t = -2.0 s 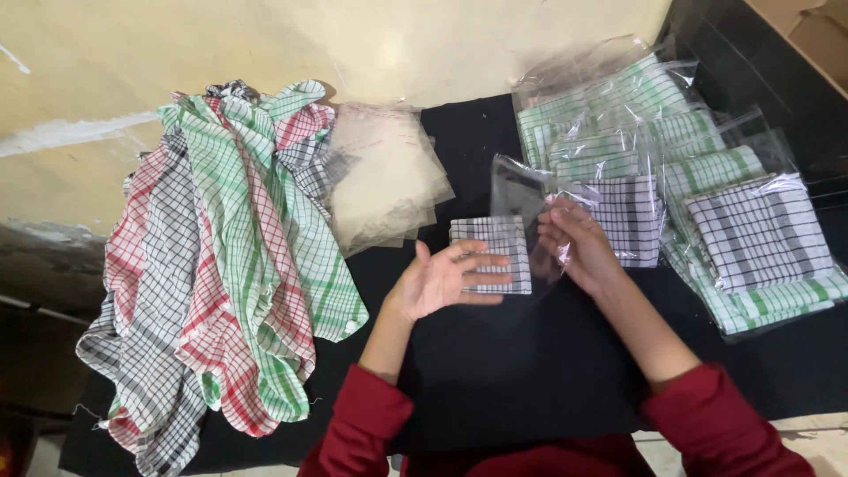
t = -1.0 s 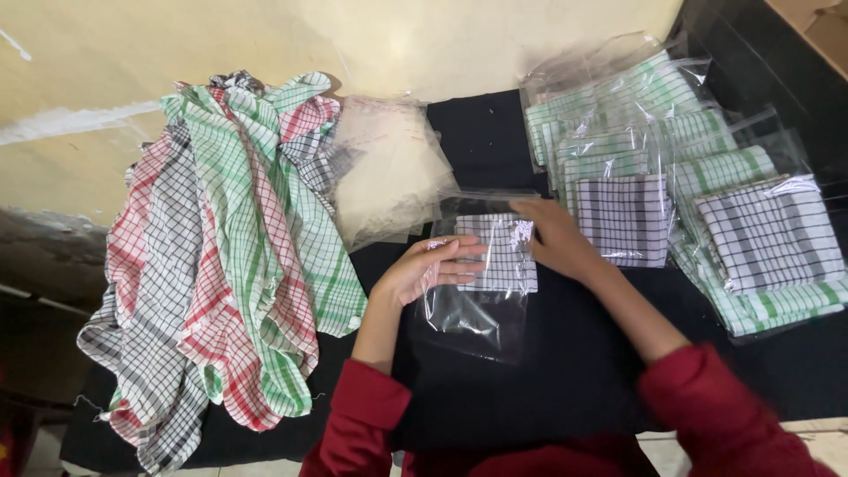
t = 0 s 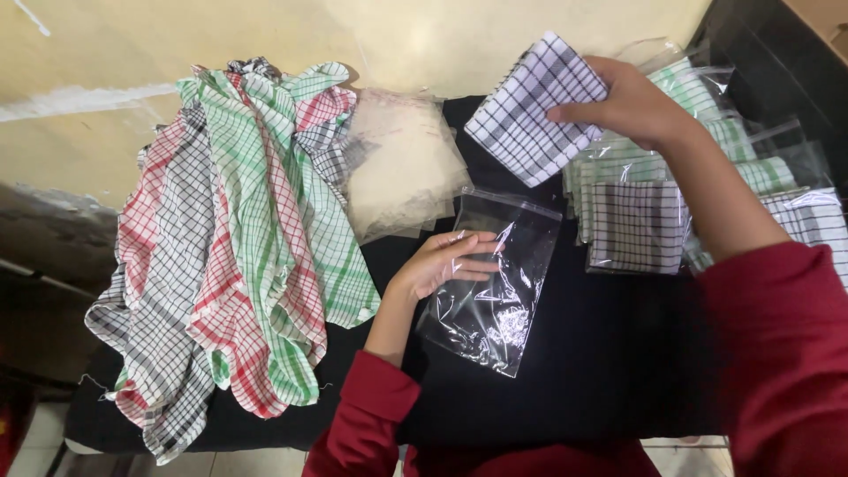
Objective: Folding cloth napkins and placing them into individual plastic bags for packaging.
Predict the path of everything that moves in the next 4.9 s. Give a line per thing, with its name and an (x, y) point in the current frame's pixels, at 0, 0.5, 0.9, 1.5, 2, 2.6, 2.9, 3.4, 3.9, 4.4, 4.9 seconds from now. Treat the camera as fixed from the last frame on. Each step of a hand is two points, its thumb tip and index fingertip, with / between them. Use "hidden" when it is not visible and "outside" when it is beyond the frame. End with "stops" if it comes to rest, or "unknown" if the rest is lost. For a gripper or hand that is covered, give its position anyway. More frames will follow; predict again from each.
clear plastic bag: (494, 284) (500, 288) (501, 297) (498, 277) (495, 267) (492, 213) (488, 218) (475, 191) (494, 179) (511, 252) (495, 269)
folded black-and-white checked napkin: (538, 110) (507, 165) (494, 182) (515, 197) (501, 218) (491, 230) (489, 240) (471, 220) (491, 192) (510, 281) (496, 289)
left hand: (478, 240)/(495, 237) (478, 238)/(497, 234) (481, 245)/(499, 233) (474, 230)/(489, 228) (472, 227)/(479, 217) (467, 201)/(477, 172) (472, 201)/(486, 163) (427, 170)/(462, 139) (452, 171)/(458, 161) (463, 209)/(463, 196) (487, 270)/(475, 238)
right hand: (552, 120)/(544, 94) (515, 164)/(516, 148) (509, 173)/(502, 161) (518, 192)/(515, 168) (498, 191)/(494, 171) (479, 197)/(496, 197) (483, 222)/(487, 199) (514, 210)/(501, 141) (525, 176)/(516, 156) (546, 202)/(543, 200) (500, 270)/(503, 230)

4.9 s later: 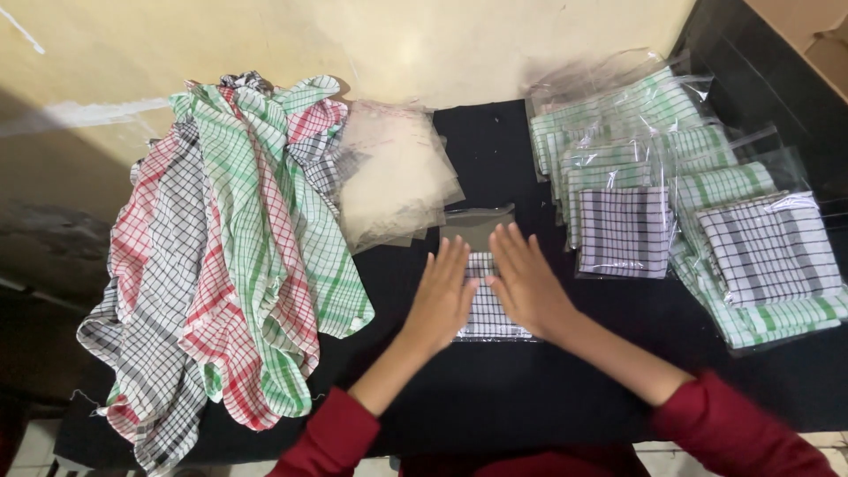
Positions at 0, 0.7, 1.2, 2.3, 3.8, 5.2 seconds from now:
clear plastic bag: (485, 276) (487, 276) (490, 272) (627, 233) (628, 242) (628, 242)
folded black-and-white checked napkin: (486, 295) (488, 296) (494, 291) (630, 256) stops
green-and-white checked napkin: (254, 237) (254, 237) (254, 237) (249, 241) (418, 258) (458, 290)
left hand: (477, 277)/(465, 246) (467, 276)/(459, 252) (443, 269)/(431, 244) (314, 254)/(285, 239) (466, 306)/(468, 294) (323, 214)/(326, 212)
right hand: (490, 276)/(493, 237) (491, 276)/(490, 244) (509, 274)/(520, 229) (592, 243)/(615, 202) (543, 272)/(527, 260) (513, 216)/(508, 203)

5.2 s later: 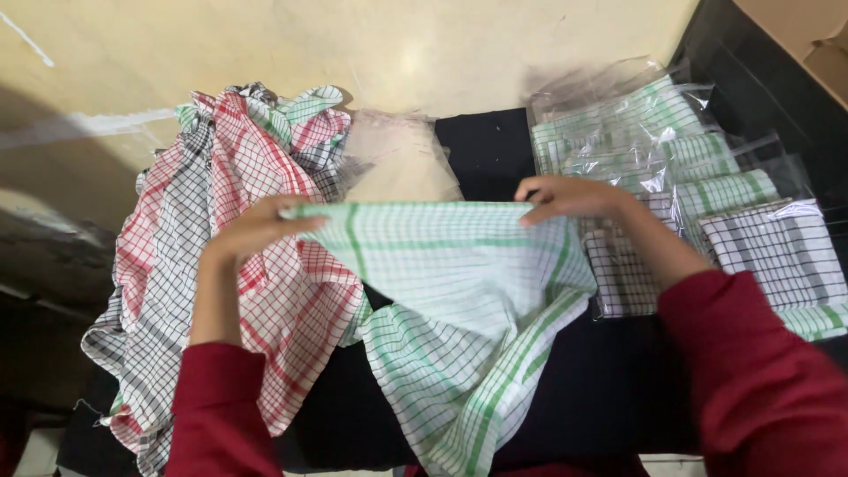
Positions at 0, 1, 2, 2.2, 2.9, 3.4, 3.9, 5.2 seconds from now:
green-and-white checked napkin: (464, 298) (434, 263) (455, 264) (451, 274) (455, 306) (455, 305) (457, 310) (454, 313)
left hand: (330, 223)/(332, 221) (372, 272)/(355, 256) (322, 322)/(332, 300) (286, 354)/(298, 332) (388, 361)/(390, 343) (374, 378)/(356, 331) (340, 330)/(334, 311) (331, 249)/(332, 232)
right hand: (518, 224)/(512, 211) (488, 286)/(447, 278) (621, 376)/(595, 372) (627, 382)/(600, 378) (531, 358)/(506, 332) (541, 371)/(534, 316) (572, 290)/(576, 276) (535, 187)/(525, 175)

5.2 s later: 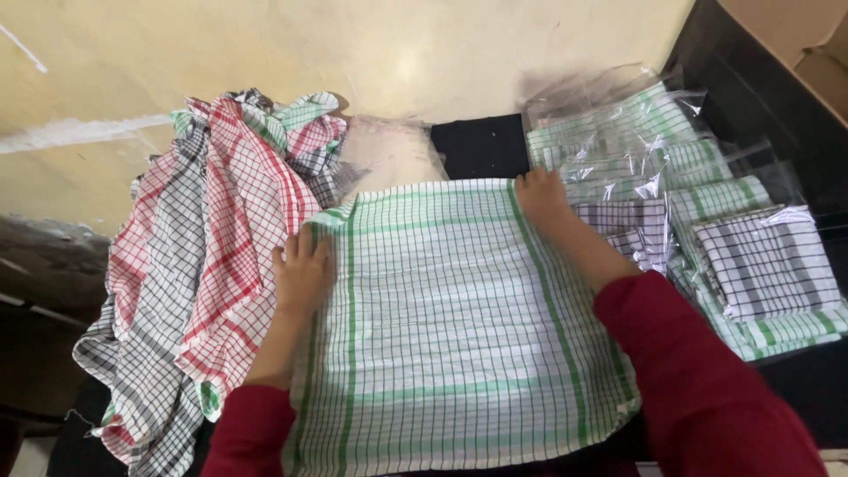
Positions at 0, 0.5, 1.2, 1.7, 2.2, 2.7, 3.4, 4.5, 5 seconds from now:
green-and-white checked napkin: (450, 321) (454, 312) (447, 314) (445, 317) (449, 316) (445, 319) (454, 321) (449, 352) (452, 376)
left hand: (326, 257)/(327, 239) (314, 246)/(302, 223) (358, 246)/(346, 228) (427, 287)/(416, 256) (339, 312)/(326, 281) (407, 395)/(386, 343) (337, 265)/(340, 260) (257, 321)/(270, 314) (272, 416)/(289, 392)
right hand: (531, 194)/(521, 182) (538, 160)/(540, 153) (482, 213)/(486, 188) (434, 275)/(432, 243) (499, 268)/(504, 234) (492, 381)/(482, 328) (522, 206)/(512, 197) (577, 275)/(575, 269) (613, 422)/(598, 419)

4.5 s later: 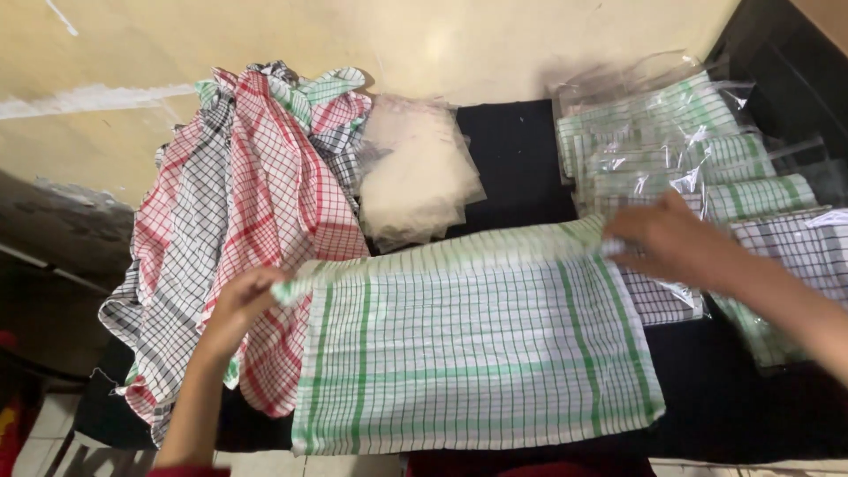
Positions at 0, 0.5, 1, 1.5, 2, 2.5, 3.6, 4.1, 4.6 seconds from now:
green-and-white checked napkin: (470, 331) (471, 355) (470, 355) (478, 360) (475, 353) (476, 352) (477, 355) stops
left hand: (282, 290)/(295, 283) (293, 383)/(310, 362) (297, 413)/(295, 370) (384, 368)/(371, 320) (405, 373)/(388, 321) (373, 376)/(352, 327) (367, 328)/(350, 291) (423, 378)/(404, 328) (329, 330)/(326, 312)
right hand: (605, 262)/(603, 256) (631, 411)/(616, 407) (652, 426)/(623, 421) (646, 300)/(600, 277) (637, 269)/(622, 252) (567, 382)/(557, 322) (546, 314)/(550, 271) (536, 384)/(538, 326) (607, 308)/(596, 270)

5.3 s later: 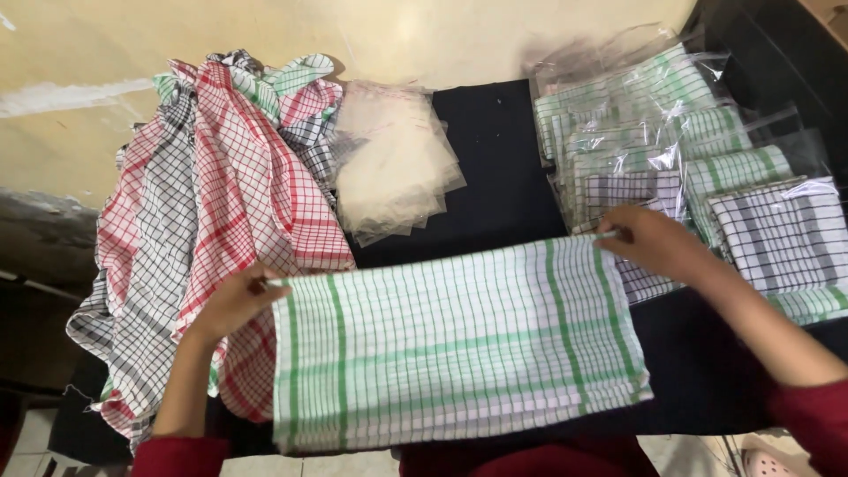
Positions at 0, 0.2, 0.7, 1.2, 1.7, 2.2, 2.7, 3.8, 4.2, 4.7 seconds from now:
green-and-white checked napkin: (456, 342) (443, 325) (448, 358) (449, 361) (452, 361) (452, 360) (447, 360) (456, 341) (465, 276) (467, 283)
left hand: (287, 288)/(287, 288) (272, 277)/(268, 271) (258, 413)/(266, 392) (262, 421)/(275, 402) (463, 350)/(454, 309) (389, 372)/(360, 323) (330, 374)/(307, 334) (292, 378)/(289, 373) (384, 419)/(342, 397) (391, 415)/(388, 417)
right hand: (598, 246)/(601, 250) (598, 240)/(595, 238) (641, 367)/(624, 357) (645, 384)/(625, 378) (486, 373)/(485, 311) (535, 362)/(537, 305) (553, 351)/(553, 300) (599, 269)/(606, 242) (528, 105)/(537, 61) (403, 364)/(378, 338)

